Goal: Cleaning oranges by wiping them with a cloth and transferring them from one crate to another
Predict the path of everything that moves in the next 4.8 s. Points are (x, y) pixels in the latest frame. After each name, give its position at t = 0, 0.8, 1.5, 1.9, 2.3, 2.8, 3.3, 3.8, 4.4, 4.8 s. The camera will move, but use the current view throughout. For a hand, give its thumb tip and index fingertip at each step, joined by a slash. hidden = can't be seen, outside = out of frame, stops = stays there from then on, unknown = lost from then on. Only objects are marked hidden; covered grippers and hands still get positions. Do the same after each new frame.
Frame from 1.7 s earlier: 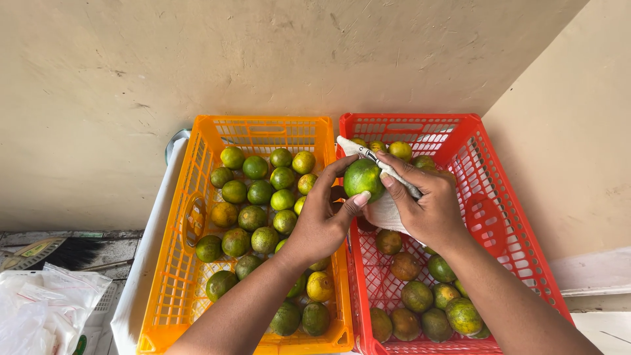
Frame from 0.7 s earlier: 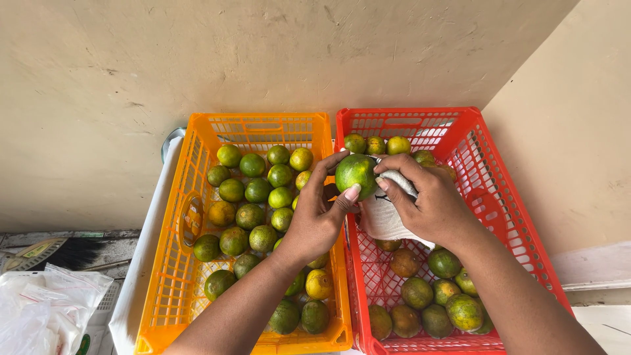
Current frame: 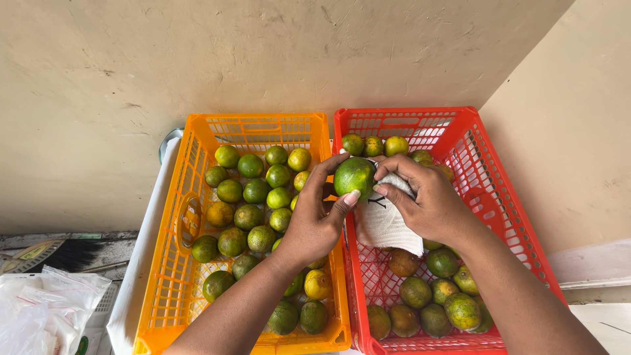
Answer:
green orange: (355, 179) (342, 165) (356, 181) (352, 178) (353, 177) (352, 176) (342, 172) (337, 166) (347, 168) (343, 171)
white cloth with black print: (388, 212) (364, 175) (373, 187) (373, 190) (376, 179) (377, 184) (372, 184) (368, 182) (372, 186) (365, 186)
left hand: (353, 190)/(347, 154) (333, 173)/(329, 144) (361, 196)/(354, 157) (350, 184)/(344, 160) (351, 184)/(342, 158) (350, 183)/(342, 159) (341, 177)/(331, 160) (335, 173)/(325, 153) (349, 182)/(334, 153) (330, 176)/(337, 160)
right hand: (383, 183)/(377, 178) (370, 197)/(367, 161) (377, 190)/(368, 148) (382, 179)/(368, 149) (355, 213)/(373, 158) (380, 175)/(373, 159) (383, 181)/(363, 165) (374, 185)/(359, 168) (376, 175)/(369, 157) (377, 183)/(359, 153)

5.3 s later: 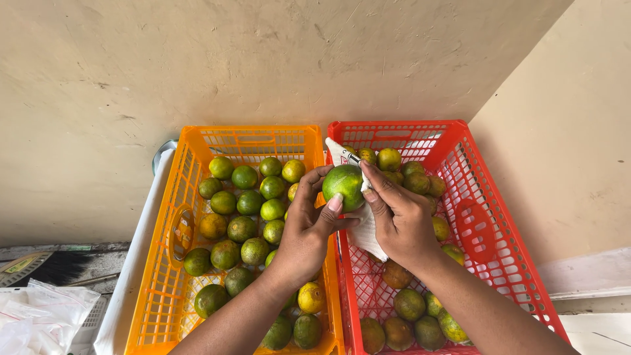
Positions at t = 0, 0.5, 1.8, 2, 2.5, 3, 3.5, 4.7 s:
green orange: (344, 187) (340, 183) (347, 193) (343, 190) (349, 191) (355, 197) (360, 199) (350, 193)
white cloth with black print: (365, 207) (365, 218) (369, 183) (365, 189) (369, 209) (372, 215) (374, 216) (372, 204)
left hand: (336, 195)/(333, 167) (331, 192)/(327, 162) (347, 208)/(344, 171) (340, 198)/(344, 183) (351, 205)/(342, 169) (362, 218)/(349, 171) (364, 221)/(350, 177) (351, 206)/(345, 171)
right hand: (371, 191)/(361, 165) (373, 191)/(364, 165) (358, 216)/(378, 162) (355, 214)/(363, 165) (381, 192)/(367, 163) (378, 190)/(367, 159) (388, 183)/(365, 160) (376, 196)/(370, 163)

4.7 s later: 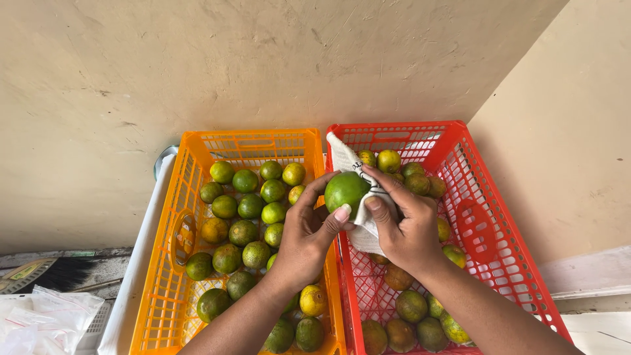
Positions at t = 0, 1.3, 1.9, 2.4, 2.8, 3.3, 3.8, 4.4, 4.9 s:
green orange: (347, 195) (346, 193) (345, 190) (350, 197) (347, 194) (351, 199) (351, 200) (355, 201) (355, 206)
white cloth with black print: (369, 205) (366, 204) (365, 197) (369, 211) (369, 210) (369, 220) (370, 217) stops
left hand: (348, 208)/(342, 173) (331, 198)/(332, 176) (328, 197)/(334, 174) (341, 208)/(332, 169) (346, 207)/(339, 172) (352, 211)/(343, 171) (356, 217)/(359, 182) (347, 212)/(342, 169) (356, 218)/(362, 186)
right hand: (373, 198)/(366, 165) (365, 197)/(361, 163) (361, 204)/(361, 166) (375, 195)/(362, 162) (373, 195)/(363, 166) (382, 188)/(361, 169) (378, 188)/(359, 167) stops

